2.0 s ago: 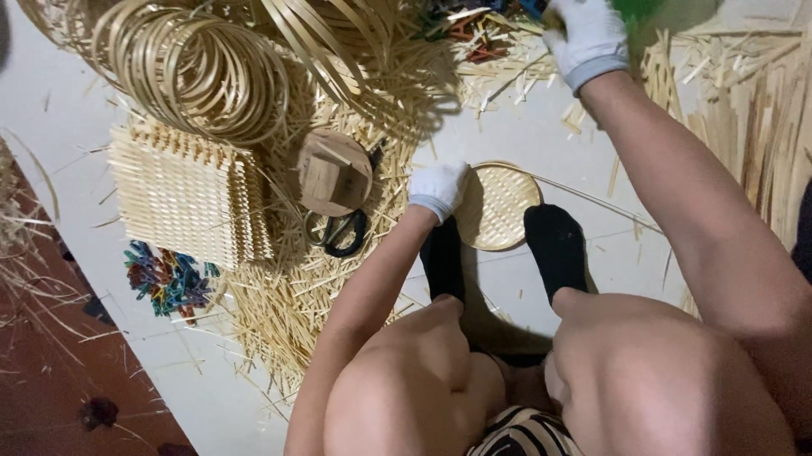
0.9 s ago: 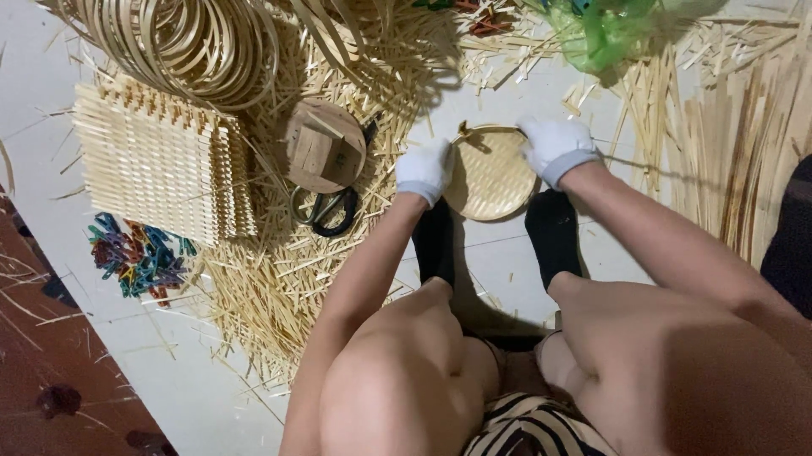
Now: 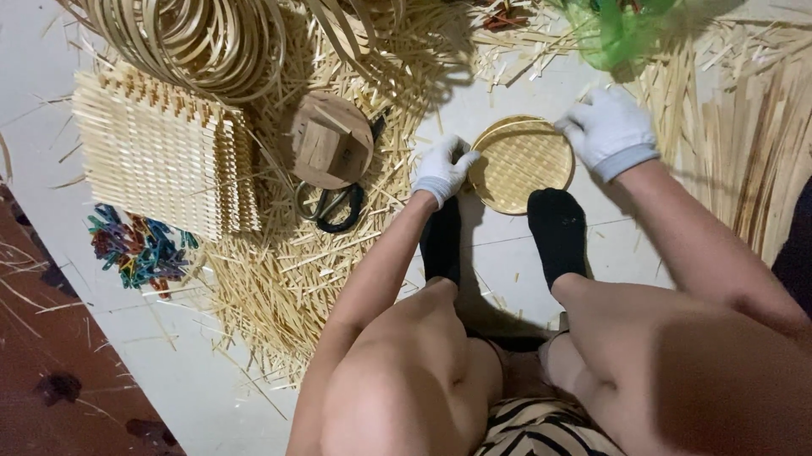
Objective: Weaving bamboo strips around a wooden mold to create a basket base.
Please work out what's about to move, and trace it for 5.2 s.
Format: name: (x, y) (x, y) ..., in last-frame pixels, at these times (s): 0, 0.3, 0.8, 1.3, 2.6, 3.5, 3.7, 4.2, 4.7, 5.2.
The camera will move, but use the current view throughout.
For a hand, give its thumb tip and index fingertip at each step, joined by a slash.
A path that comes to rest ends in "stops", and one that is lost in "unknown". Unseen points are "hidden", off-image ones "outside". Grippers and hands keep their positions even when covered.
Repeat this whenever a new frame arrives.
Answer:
round woven bamboo tray: (520, 166) (500, 177) (496, 178) (501, 167) (502, 171) (499, 174) (496, 173) (498, 179) stops
small yellow clip: hidden hidden (469, 217) (499, 217) (552, 173) (531, 143) (526, 136) (534, 146) hidden hidden
left hand: (477, 155)/(465, 154) (459, 180)/(454, 177) (466, 144)/(460, 143) (454, 154)/(454, 135) (454, 166)/(448, 161) (480, 130)/(492, 119) (451, 159)/(456, 141) (452, 164)/(452, 152) (458, 165)/(457, 152) (470, 149)/(466, 146)
right hand: (558, 125)/(565, 124) (514, 139)/(514, 130) (513, 139)/(509, 131) (506, 119)/(526, 96) (517, 117)/(535, 115) (516, 136)/(534, 117) (506, 167)/(536, 123) (530, 152)/(550, 139) (496, 144)/(504, 140) (498, 142)/(502, 136)

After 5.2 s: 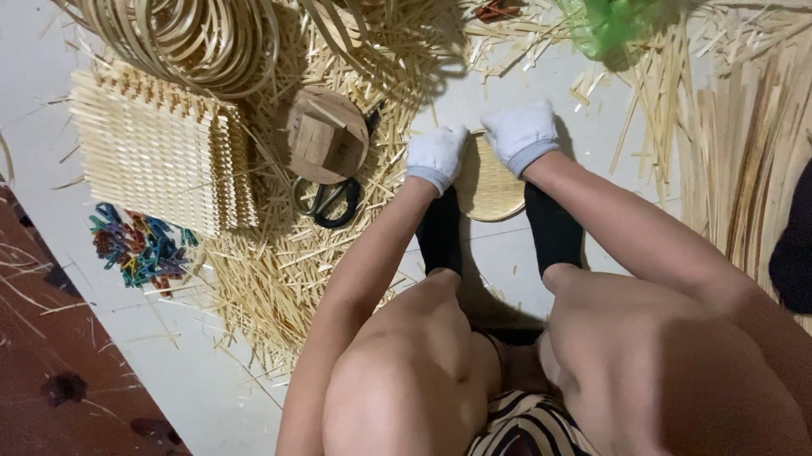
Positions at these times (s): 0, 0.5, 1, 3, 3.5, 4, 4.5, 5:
round wooden mold: (327, 134) (327, 134) (327, 134) (327, 134) (327, 134) (326, 110) (469, 136) (478, 136)
square woven bamboo mat: hidden hidden hidden (136, 126) (396, 1) (475, 132) stops
left hand: (462, 141)/(458, 137) (464, 139)/(458, 137) (466, 140)/(459, 140) (186, 171)/(141, 200) (420, 152)/(411, 141) (341, 133)/(296, 89) (469, 160)/(454, 104) (477, 165)/(474, 106)
right hand: (490, 133)/(494, 126) (500, 144)/(514, 129) (483, 142)/(493, 124) unknown

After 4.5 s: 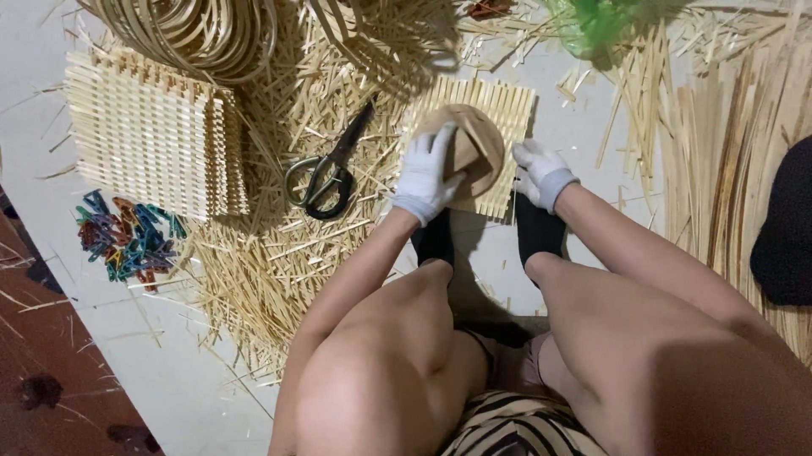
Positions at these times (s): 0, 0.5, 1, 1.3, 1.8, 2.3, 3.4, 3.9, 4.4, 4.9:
round wooden mold: (459, 151) (468, 151) (468, 150) (471, 147) (482, 154) (488, 173) (501, 167) (501, 173) (507, 166) (499, 169)
square woven bamboo mat: (467, 146) (467, 148) (471, 148) (474, 144) (487, 144) (488, 158) (499, 151) (499, 157) (507, 151) (499, 154)
left hand: (459, 173)/(446, 119) (467, 179)/(464, 122) (465, 177)/(466, 122) (465, 177)/(463, 119) (419, 141)/(417, 117) (408, 106)/(413, 105) (415, 132)/(395, 98) (420, 150)/(415, 115) (341, 102)/(344, 108) (430, 122)/(421, 126)
right hand: (516, 145)/(520, 139) (515, 150)/(513, 144) (515, 150)/(514, 145) (520, 127)/(503, 131) (512, 150)/(504, 147) (521, 163)/(509, 148) (528, 160)/(519, 150) (532, 161)/(519, 146) (539, 155)/(526, 136) (530, 157)/(515, 141)

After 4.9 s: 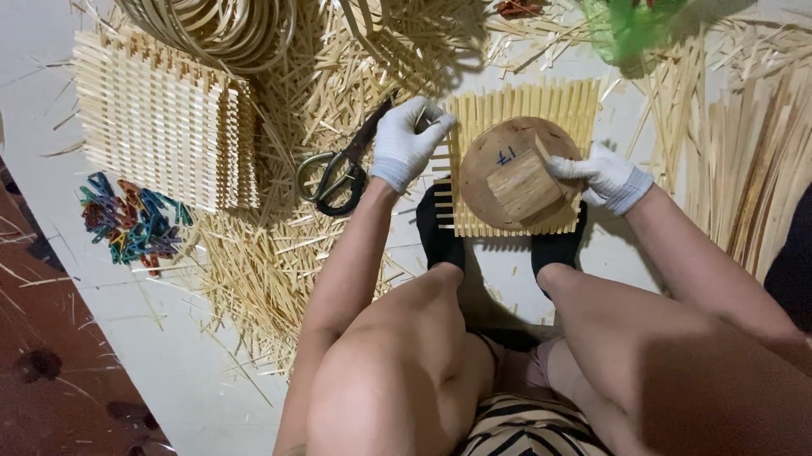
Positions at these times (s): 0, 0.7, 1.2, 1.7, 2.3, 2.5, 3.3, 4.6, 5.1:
round wooden mold: (520, 172) (522, 123) hidden hidden hidden hidden hidden hidden hidden
square woven bamboo mat: (520, 157) (532, 86) (491, 145) (504, 140) (505, 139) (505, 134) (507, 138) (500, 107) (497, 115)
left hand: (453, 121)/(442, 125) (208, 238)/(206, 233) (209, 270)/(196, 275) (439, 158)/(445, 128) (485, 131)/(469, 69) (484, 129)/(473, 67) (486, 124)/(472, 67) (466, 156)/(494, 112) (461, 161)/(496, 110)
right hand: (553, 162)/(538, 144) (556, 133)/(553, 121) (521, 157)/(488, 161) (515, 169)/(502, 155) (515, 155)/(530, 61) (514, 150)/(532, 55) (515, 150)/(521, 70) (526, 167)/(517, 104) (529, 169)/(515, 106)

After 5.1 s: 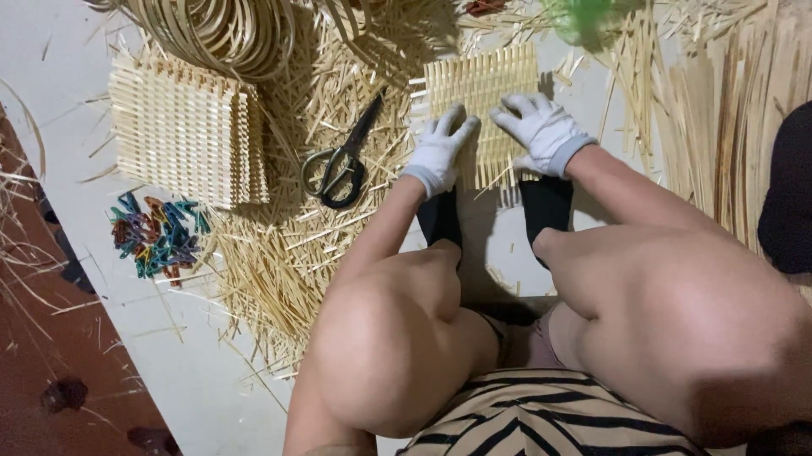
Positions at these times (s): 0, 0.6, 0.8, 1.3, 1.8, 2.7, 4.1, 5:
square woven bamboo mat: (480, 117) (484, 111) (482, 110) (478, 128) (491, 122) (492, 130) (486, 122) (482, 129)
left hand: (453, 163)/(478, 112) (496, 175)/(487, 123) (493, 173)/(486, 125) (494, 178)/(484, 125) (467, 153)/(483, 114) (469, 140)/(435, 123) (397, 122)/(396, 103) (211, 34)/(105, 5)
right hand: (515, 162)/(494, 106) (500, 156)/(495, 115) (493, 168)/(491, 109) (458, 104)/(459, 74) (509, 127)/(532, 102) (513, 131)/(511, 110) (518, 126)/(486, 106) (515, 138)/(482, 114)

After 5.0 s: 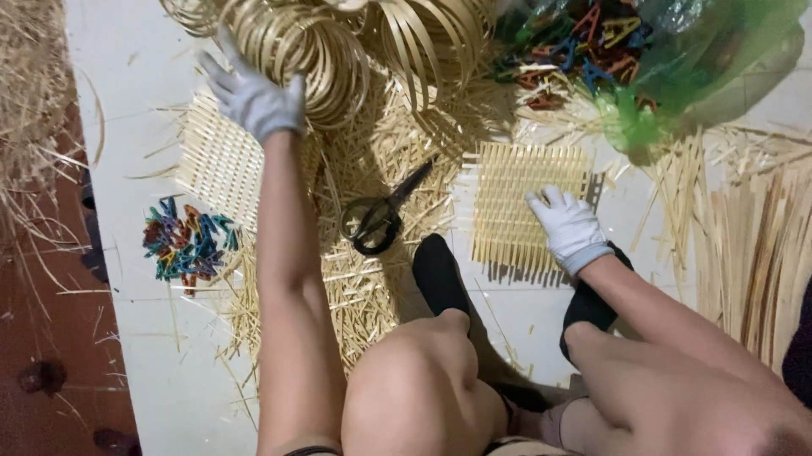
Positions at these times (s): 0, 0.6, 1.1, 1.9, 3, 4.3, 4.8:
single bamboo hoop: hidden hidden hidden hidden (259, 38) (529, 226) (521, 199)
bunch of coiled bamboo hoops: (298, 63) (303, 58) (294, 56) (323, 66) (330, 65) (348, 58) (348, 58)
left hand: (302, 77)/(222, 37) (300, 66)/outside (257, 64)/(237, 29) (296, 78)/(259, 56) (284, 59)/(276, 60) (521, 185)/(519, 160) (473, 187)/(474, 162)
right hand: (556, 224)/(529, 196) (558, 231)/(528, 198) (557, 230)/(529, 197) (554, 234)/(530, 197) (553, 229)/(529, 196) (556, 191)/(547, 180) (563, 187)/(573, 178)

